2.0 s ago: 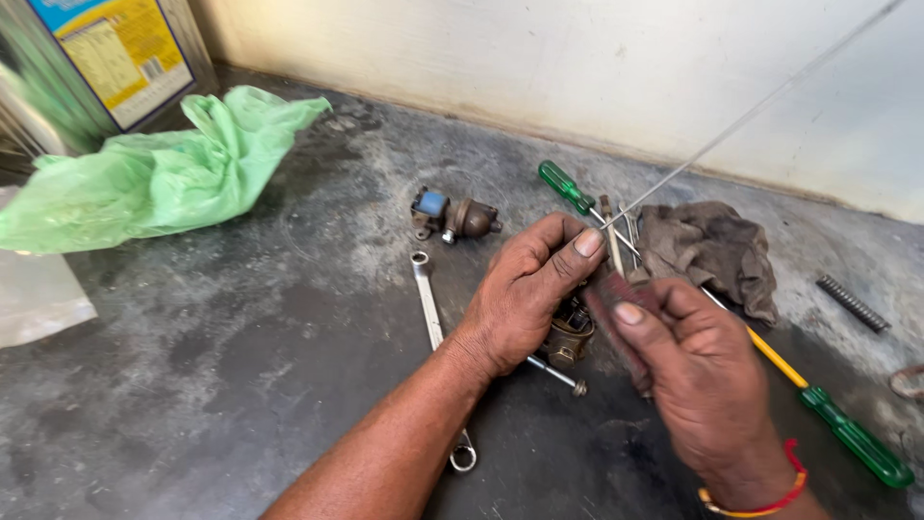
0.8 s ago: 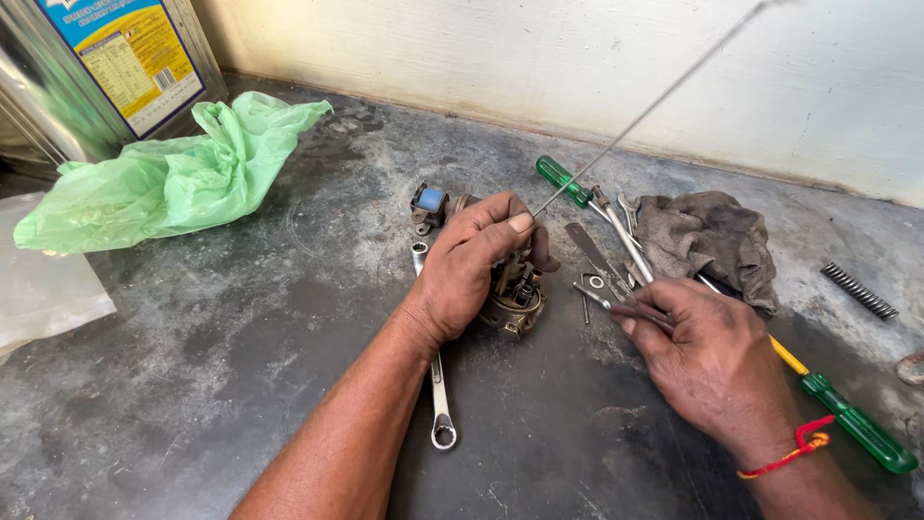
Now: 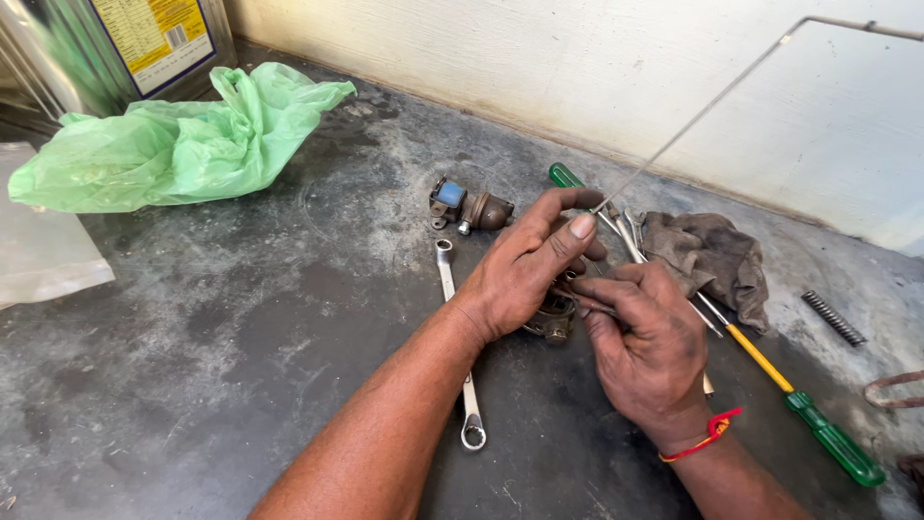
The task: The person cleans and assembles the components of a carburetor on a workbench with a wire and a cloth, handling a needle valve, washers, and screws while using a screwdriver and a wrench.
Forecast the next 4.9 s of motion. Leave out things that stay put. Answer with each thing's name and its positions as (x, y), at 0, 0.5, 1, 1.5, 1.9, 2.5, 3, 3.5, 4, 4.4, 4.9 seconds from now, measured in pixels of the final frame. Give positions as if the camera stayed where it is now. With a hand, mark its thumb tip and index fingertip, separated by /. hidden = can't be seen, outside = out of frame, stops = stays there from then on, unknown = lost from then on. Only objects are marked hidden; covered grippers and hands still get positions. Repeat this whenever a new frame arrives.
metal carburetor assembly with long bent wire arm: (556, 303) (546, 308) (547, 319) (555, 317) (552, 316) (552, 330) (550, 318) (554, 331) (570, 321) (557, 327) (544, 303)
folded reddish emery cloth: (585, 299) (556, 318) (577, 315) (597, 313) (612, 312) (567, 318) (606, 310) (571, 319) (636, 320) (571, 338) (568, 321)
left hand: (588, 217)/(596, 197) (583, 220)/(583, 185) (589, 224)/(582, 189) (593, 219)/(587, 177) (598, 220)/(592, 187) (605, 232)/(599, 200) (600, 224)/(593, 194) (605, 234)/(600, 193) (598, 223)/(599, 193) (610, 238)/(614, 206) (567, 198)/(592, 193)
right hand: (590, 299)/(583, 277) (581, 330)/(559, 299) (566, 327)/(552, 302) (570, 330)/(556, 295) (626, 326)/(612, 307) (573, 324)/(561, 298) (628, 331)/(611, 306) (582, 324)/(563, 304) (636, 328)/(619, 307) (578, 343)/(565, 316) (594, 333)/(577, 306)

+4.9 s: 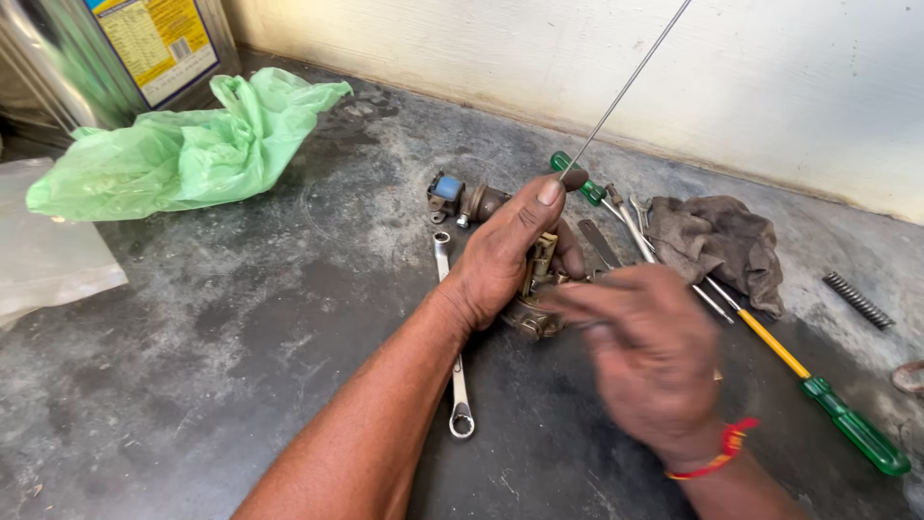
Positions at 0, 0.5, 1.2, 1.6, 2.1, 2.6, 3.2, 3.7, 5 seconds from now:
metal carburetor assembly with long bent wire arm: (537, 289) (536, 288) (533, 292) (533, 293) (533, 291) (535, 289) (551, 297) (547, 302) (541, 312)
folded reddish emery cloth: (560, 306) (634, 294) (567, 313) (588, 313) (576, 317) (534, 311) (554, 305) (577, 292) (628, 319)
left hand: (553, 180)/(586, 175) (540, 174)/(582, 176) (544, 177)/(580, 188) (542, 178)/(576, 185) (537, 178)/(571, 177) (550, 171)/(587, 172) (580, 194)/(593, 169) (588, 208)/(616, 198) (616, 265)/(610, 220)
right hand: (587, 318)/(567, 291) (634, 297)/(621, 277) (600, 325)/(567, 296) (626, 304)/(587, 294) (592, 315)/(566, 292) (580, 327)/(546, 292) (592, 329)/(553, 282) (613, 307)/(595, 276) (622, 317)/(616, 297)

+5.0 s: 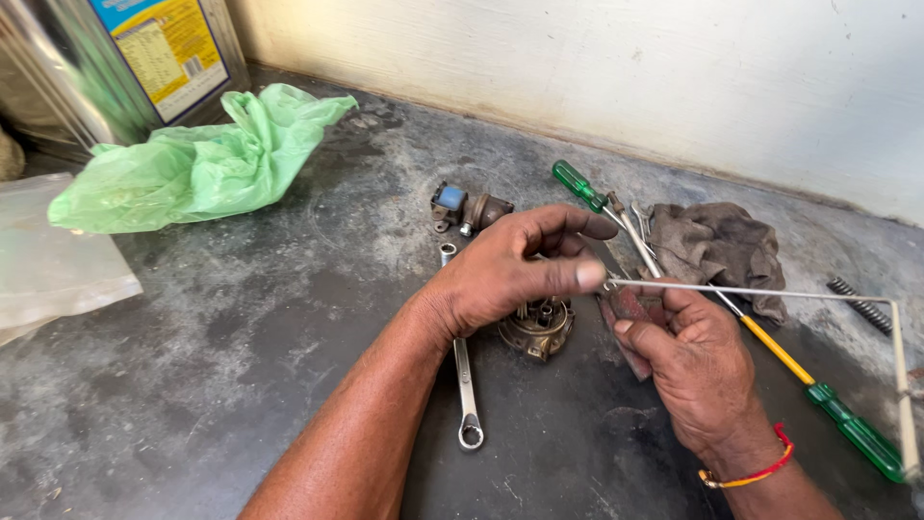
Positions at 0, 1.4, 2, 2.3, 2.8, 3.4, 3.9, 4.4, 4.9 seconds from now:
metal carburetor assembly with long bent wire arm: (539, 321) (541, 335) (542, 336) (539, 360) stops
folded reddish emery cloth: (627, 326) (652, 300) (647, 309) (653, 324) (626, 340) (636, 324) (633, 356) (635, 354) (637, 348)
left hand: (609, 275)/(606, 230) (615, 287)/(618, 277) (611, 296)/(612, 283) (598, 335)/(608, 329) (631, 321)/(646, 274) (615, 308)/(643, 232) (645, 306)/(638, 278) (637, 297)/(627, 290) (631, 292)/(615, 295)
right hand: (620, 324)/(614, 305) (696, 290)/(680, 277) (688, 294)/(678, 278) (688, 283)/(686, 264) (658, 300)/(658, 281) (679, 291)/(646, 297) (649, 309)/(649, 289) (647, 309)/(650, 287) (649, 311)/(655, 294)

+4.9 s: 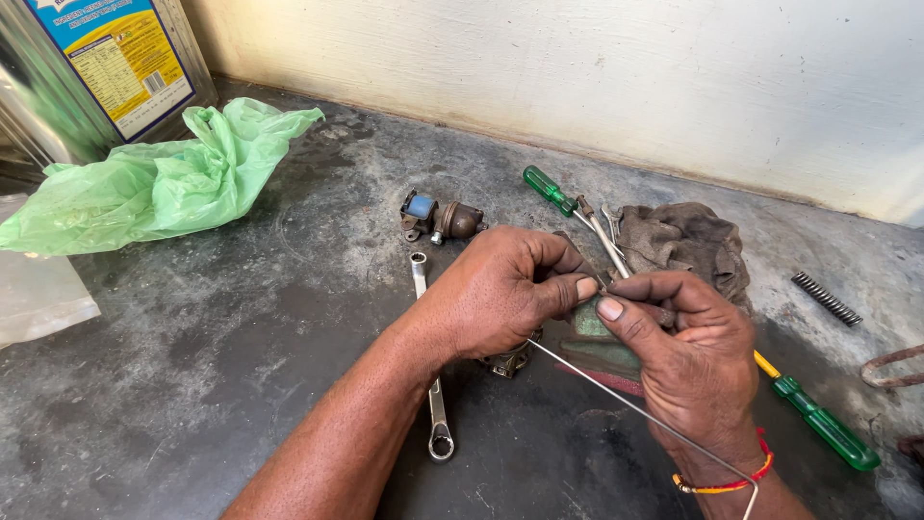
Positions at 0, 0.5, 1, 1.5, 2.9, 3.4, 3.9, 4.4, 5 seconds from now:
folded reddish emery cloth: (602, 344) (597, 343) (595, 349) (596, 341) (598, 339) (596, 329) (596, 314) (603, 329) (617, 198)
left hand: (592, 289)/(579, 293) (597, 295)/(584, 305) (594, 298)/(596, 298) (587, 296)/(592, 288) (571, 301)/(573, 282) (574, 287)/(576, 274) (571, 302)/(569, 289) (580, 317)/(584, 289) (562, 230)/(559, 227)
right hand: (612, 307)/(618, 290) (604, 314)/(614, 301) (601, 319)/(603, 301) (605, 310)/(609, 291) (606, 303)/(606, 290) (604, 305)/(612, 294) (592, 321)/(596, 305) (602, 317)/(597, 303) (592, 301)/(586, 279)

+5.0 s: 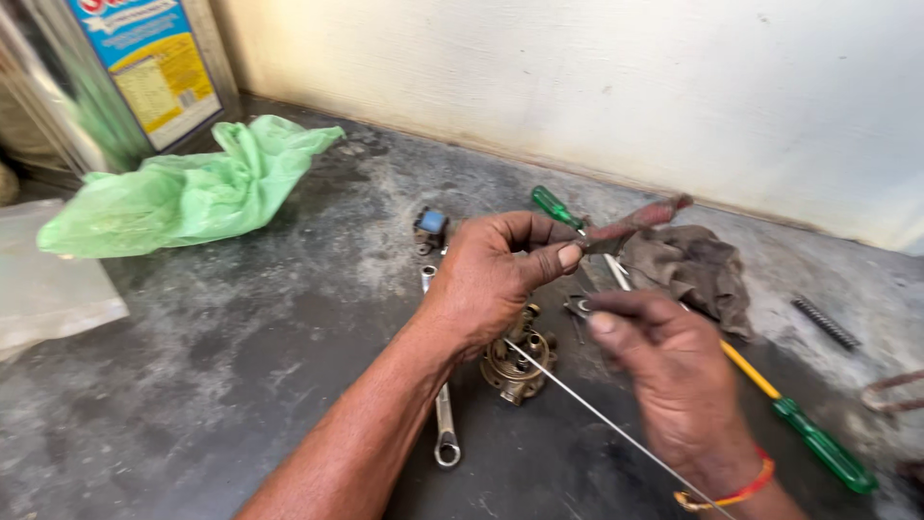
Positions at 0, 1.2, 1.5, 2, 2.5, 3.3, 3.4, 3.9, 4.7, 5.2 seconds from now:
metal carburetor assembly with long bent wire arm: (517, 354) (526, 403) (547, 364) (524, 357) (522, 355) (514, 351) (521, 354) (545, 353) (567, 339) (589, 306)
folded reddish emery cloth: (632, 224) (676, 284) (666, 303) (610, 320) (589, 322) (570, 318) (576, 314) (594, 310) (623, 308) (647, 295)
left hand: (580, 252)/(578, 249) (594, 395)/(580, 347) (595, 286)/(589, 307) (573, 271)/(597, 261) (557, 270)/(589, 262) (548, 255)/(553, 287) (551, 249)/(566, 287) (567, 263)/(600, 281) (583, 383)/(578, 274) (610, 369)/(589, 298)
right hand: (606, 320)/(601, 299) (675, 281)/(697, 262) (629, 312)/(650, 293) (573, 332)/(590, 316) (558, 335)/(572, 319) (542, 335)/(561, 332) (553, 337)/(572, 331) (572, 336)/(570, 322) (595, 329)/(601, 312) (637, 301)/(629, 294)

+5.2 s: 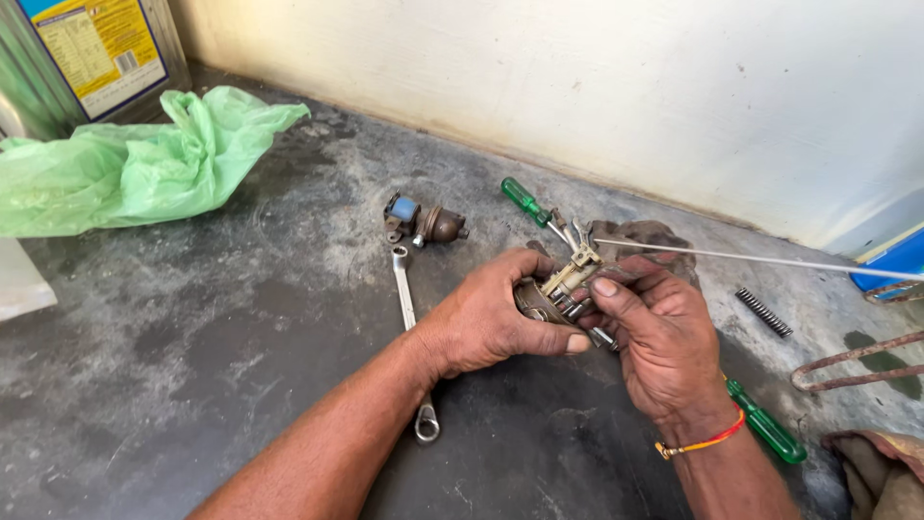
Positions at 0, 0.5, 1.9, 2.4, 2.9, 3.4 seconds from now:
metal carburetor assembly with long bent wire arm: (560, 289) (582, 270) (555, 281) (571, 289) (571, 279) (569, 280)
folded reddish emery cloth: (614, 279) (637, 267) (626, 256) (616, 257) (670, 245) (639, 253)
left hand: (581, 348)/(559, 281) (562, 341)/(557, 256) (602, 344)/(550, 287) (584, 344)/(563, 247) (595, 334)/(562, 242) (591, 338)/(564, 238)
right hand: (604, 284)/(597, 277) (602, 276)/(597, 279) (601, 278)/(596, 270) (586, 284)/(590, 270) (647, 253)/(647, 248) (611, 268)/(608, 260)

